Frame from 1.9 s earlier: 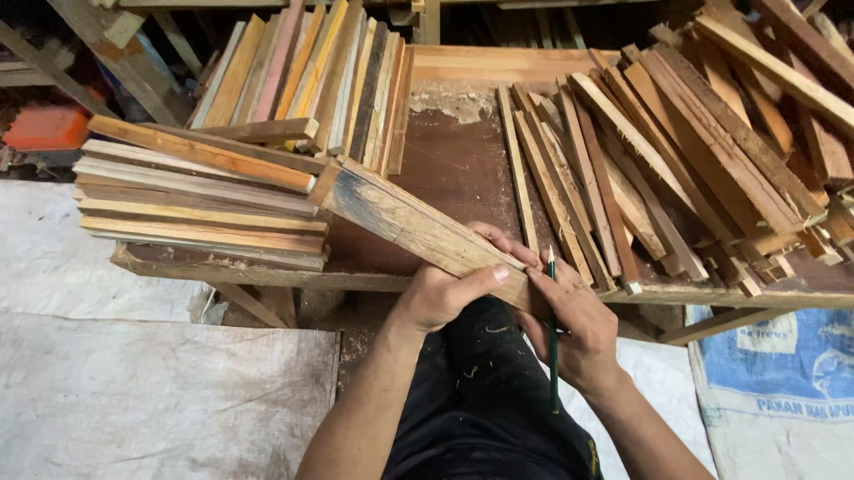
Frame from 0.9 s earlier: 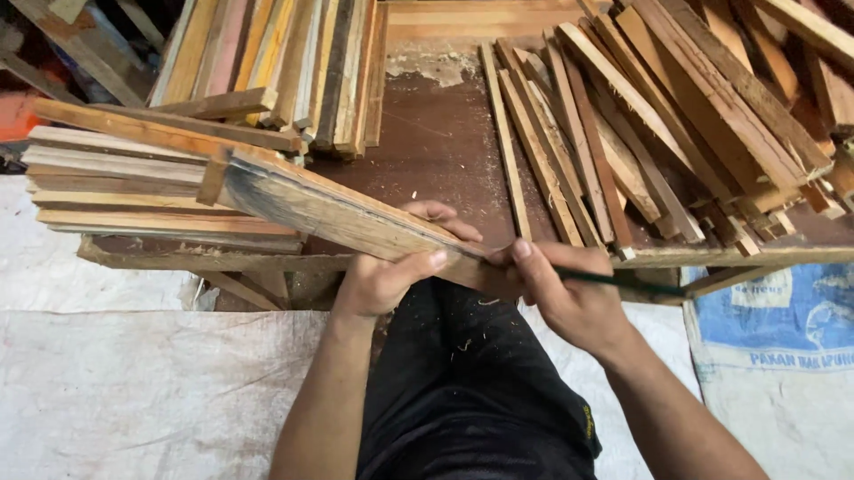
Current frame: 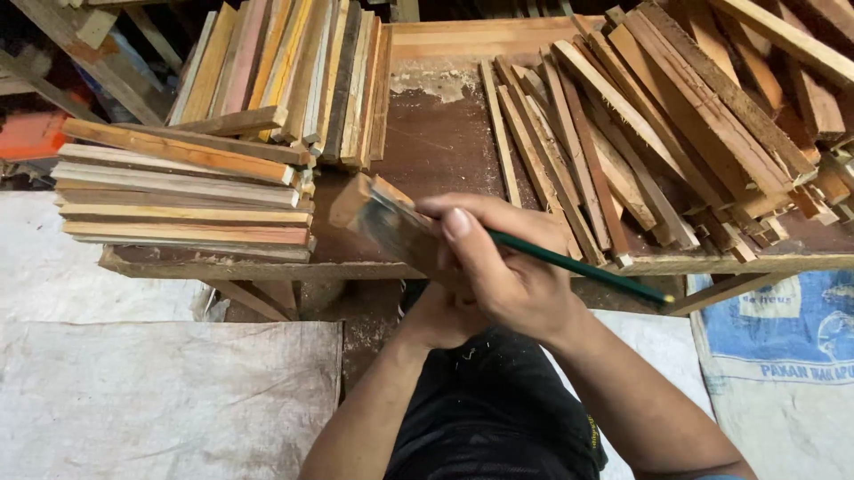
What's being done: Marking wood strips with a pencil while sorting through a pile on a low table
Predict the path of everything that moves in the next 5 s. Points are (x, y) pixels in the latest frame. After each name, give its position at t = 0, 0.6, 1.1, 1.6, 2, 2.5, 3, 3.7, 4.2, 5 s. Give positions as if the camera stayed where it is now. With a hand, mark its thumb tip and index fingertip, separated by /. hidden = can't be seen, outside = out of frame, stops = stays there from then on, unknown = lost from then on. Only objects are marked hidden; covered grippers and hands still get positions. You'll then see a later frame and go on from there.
green pencil: (554, 259) (537, 255) (570, 266) (550, 266) (512, 233) (290, 190) (279, 158) (266, 121) (267, 131) (264, 153)
wooden template with end stop and dark stain: (414, 243) (384, 234) (331, 230) (346, 225) (311, 236) (202, 226) (185, 210) (185, 187) (202, 187) (216, 183)
pale pinkish wood strip: (404, 203) (379, 205) (337, 207) (358, 188) (334, 163) (171, 126) (229, 140) (188, 134) (173, 134) (189, 130)
left hand: (513, 291)/(518, 248) (493, 298)/(500, 277) (408, 258)/(417, 194) (410, 263)/(414, 181) (362, 229)/(357, 196) (228, 197)/(231, 193) (209, 175)/(217, 175) (218, 163)/(225, 162) (225, 160)/(229, 163) (240, 185)/(241, 185)
right hand: (454, 218)/(426, 206) (446, 222)/(427, 238) (499, 257)/(486, 260) (484, 233)/(470, 242) (419, 223)/(428, 193) (248, 153)/(238, 142) (238, 134)/(261, 136) (259, 151)/(269, 138) (257, 161)/(258, 141) (263, 160)/(260, 135)

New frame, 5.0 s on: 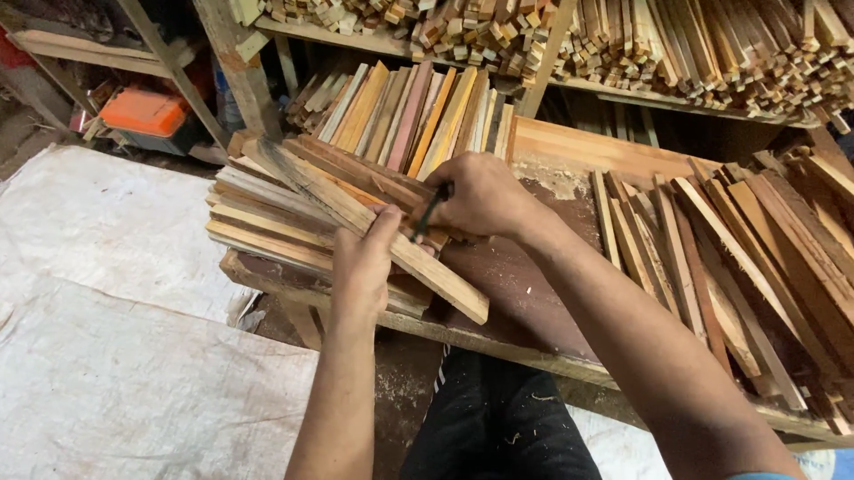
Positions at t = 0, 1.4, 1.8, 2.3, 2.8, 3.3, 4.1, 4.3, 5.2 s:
green pencil: (428, 213) (538, 339) (653, 402) (647, 373) (690, 435) (690, 433) (678, 422) (676, 427) (657, 431)
wooden template with end stop and dark stain: (367, 224) (432, 209) (578, 303) (593, 315) (616, 334) (583, 272) (610, 253) (618, 253) (542, 297)
pale yellow wood strip: (689, 288) (689, 288) (689, 288) (665, 276) (590, 272) (554, 251) (541, 260) (542, 266) (525, 314)
left hand: (388, 232)/(386, 231) (499, 229)/(491, 232) (603, 299)/(596, 287) (614, 293)/(600, 290) (634, 306)/(636, 304) (611, 298)/(619, 296) (596, 322)/(583, 303) (596, 340)/(588, 304) (637, 381)/(629, 361)
right hand: (429, 221)/(428, 196) (494, 324)/(517, 262) (617, 349)/(637, 321) (654, 367)/(667, 332) (642, 383)/(660, 347) (598, 395)/(626, 358) (622, 375)/(646, 349) (627, 377)/(665, 344) (598, 398)/(629, 360)

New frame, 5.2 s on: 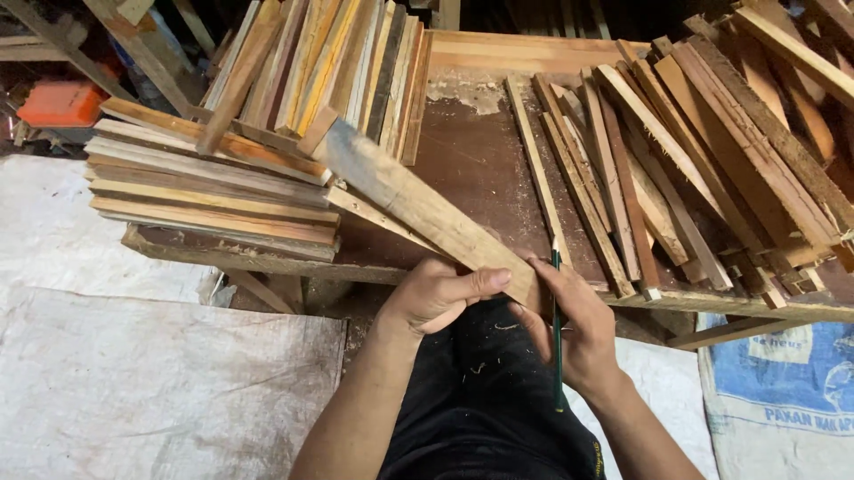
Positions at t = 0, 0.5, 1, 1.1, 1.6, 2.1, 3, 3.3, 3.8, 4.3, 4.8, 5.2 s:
green pencil: (556, 327) (577, 316) (576, 321) (579, 321) (581, 315) (566, 328) (612, 309) (636, 329) (610, 311) (624, 304) (645, 316) (644, 311)
wooden template with end stop and dark stain: (427, 213) (477, 175) (478, 182) (477, 183) (478, 176) (430, 231) (432, 240) (400, 242) (437, 252) (447, 257) (414, 237) (350, 226)
pale yellow wood strip: (407, 233) (438, 217) (442, 230) (444, 229) (446, 216) (443, 208) (444, 214) (406, 216) (451, 218) (458, 225) (427, 214) (370, 203)
left hand: (519, 280)/(515, 262) (372, 187)/(454, 190) (388, 172)/(399, 198) (328, 164)/(396, 193) (506, 260)/(508, 247) (512, 267)/(506, 229) (528, 301)/(532, 278) (469, 269)/(461, 232) (515, 317)/(508, 311) (512, 318)/(507, 309) (497, 288)/(494, 248) (427, 256)/(418, 210)
right hand: (504, 306)/(525, 262) (531, 288)/(559, 247) (532, 292)/(561, 252) (533, 295)/(562, 254) (537, 286)/(565, 245) (524, 306)/(539, 269) (536, 261)/(504, 242) (564, 286)/(547, 305) (529, 252)/(496, 244) (531, 238)/(500, 243) (560, 270)/(541, 299) (587, 277)/(559, 292)

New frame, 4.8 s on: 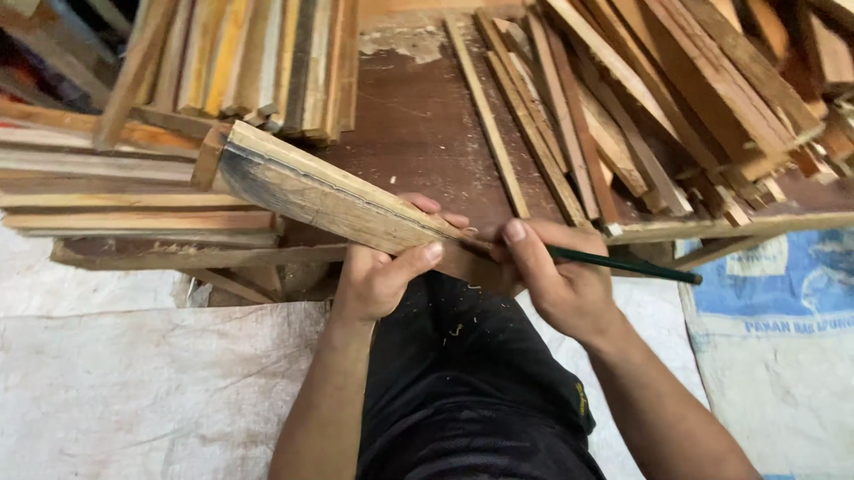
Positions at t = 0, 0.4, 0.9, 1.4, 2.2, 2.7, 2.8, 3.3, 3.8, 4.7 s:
green pencil: (594, 260) (601, 254) (484, 254) (322, 52) (191, 17) (422, 248) (457, 224) (593, 162) (614, 155) (538, 210)
wooden template with end stop and dark stain: (347, 211) (267, 209) (335, 215) (227, 191) (187, 188) (347, 142) (407, 157) (485, 172) (503, 171) (485, 168)
pale yellow wood strip: (354, 184) (281, 179) (339, 173) (276, 35) (202, 4) hidden hidden hidden hidden hidden
light tan wood strip: (563, 117) (563, 117) (563, 117) (563, 117) (563, 117) (563, 117) (563, 117) (571, 108) (580, 111) (453, 183)
left hand: (443, 252)/(437, 211) (360, 229)/(345, 181) (374, 239)/(367, 166) (213, 143)/(226, 119) (162, 140)/(184, 121) (370, 137)/(375, 125) (427, 156)/(428, 151) (488, 170)/(487, 168) (508, 160)/(500, 126) (484, 221)/(504, 212)
right hand: (504, 225)/(489, 257) (540, 227)/(515, 247) (452, 268)/(454, 281) (291, 105)/(290, 128) (203, 66)/(230, 91) (387, 259)/(408, 194) (426, 243)/(446, 191) (581, 180)/(596, 162) (601, 175)/(597, 208) (491, 214)/(480, 219)

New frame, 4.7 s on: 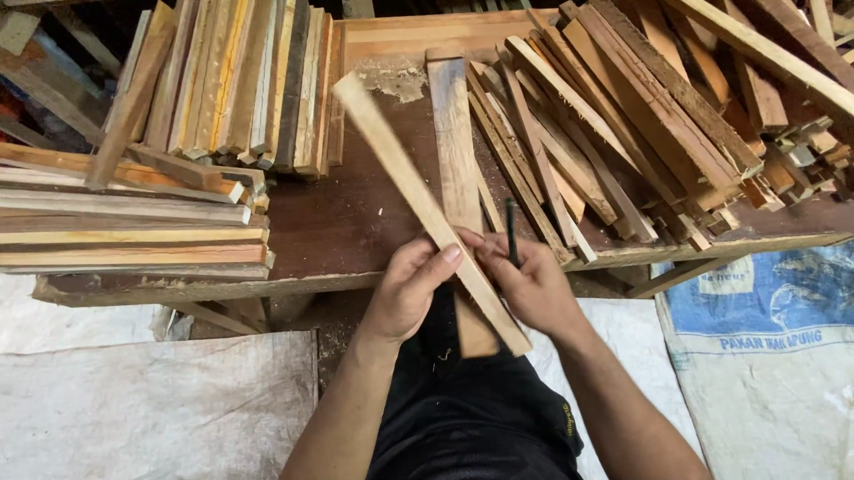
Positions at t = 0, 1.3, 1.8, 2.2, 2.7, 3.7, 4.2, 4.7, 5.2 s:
green pencil: (512, 237) (480, 356) (480, 360) (602, 308) (527, 294) (559, 308) (548, 290) (552, 313) (503, 317)
wooden template with end stop and dark stain: (460, 200) (392, 248) (385, 251) (403, 274) (394, 269) (302, 243) (381, 252) (322, 244) (357, 245)
light tan wood strip: (431, 213) (403, 224) (396, 227) (424, 261) (397, 229) (311, 215) (394, 222) (332, 216) (363, 204)
left hand: (461, 250)/(480, 240) (463, 292)/(457, 239) (465, 288)/(457, 242) (473, 310)/(466, 267) (470, 324)/(474, 314) (390, 271)/(374, 226) (470, 313)/(464, 289) (398, 272)/(388, 228) (401, 271)/(397, 200)
right hand: (469, 242)/(458, 247) (458, 324)/(461, 284) (452, 326)/(455, 284) (548, 279)/(516, 237) (448, 241)/(421, 256) (496, 271)/(474, 290) (471, 250)/(446, 240) (490, 281)/(474, 289) (449, 285)/(437, 270)

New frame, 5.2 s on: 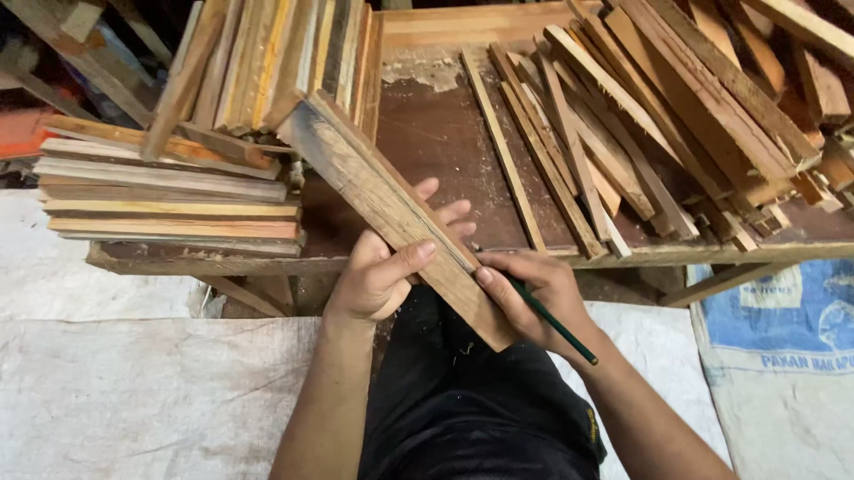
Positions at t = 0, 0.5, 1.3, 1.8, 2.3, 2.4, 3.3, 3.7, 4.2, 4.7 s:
green pencil: (536, 307) (520, 254) (496, 242) (479, 235) (545, 293) (562, 288) (594, 136) (587, 121) (547, 142) (492, 195)
wooden template with end stop and dark stain: (394, 227) (397, 246) (367, 233) (408, 218) (480, 159) (499, 151) (528, 179) (514, 168) (494, 144) (433, 88)
light tan wood strip: (400, 187) (444, 174) (392, 80) (386, 84) stops
cream wood strip with rough edge: (607, 91) (607, 91) (607, 91) (607, 91) (607, 91) (607, 91) (601, 65) (573, 67) (504, 102) (458, 119)
left hand: (435, 254)/(434, 184) (410, 232)/(413, 196) (380, 205)/(384, 181) (413, 183)/(416, 168) (490, 165)/(494, 159) (528, 177)/(526, 161) (536, 190)/(534, 177) (526, 176)/(524, 164) (507, 128)/(508, 141) (458, 107)/(475, 102)
right hand: (482, 272)/(471, 256) (469, 216)/(461, 221) (395, 119)/(394, 125) (434, 189)/(437, 173) (498, 266)/(525, 217) (518, 254)/(547, 206) (606, 122)/(604, 93) (601, 118)/(594, 88) (513, 129)/(514, 94) (468, 193)/(503, 144)

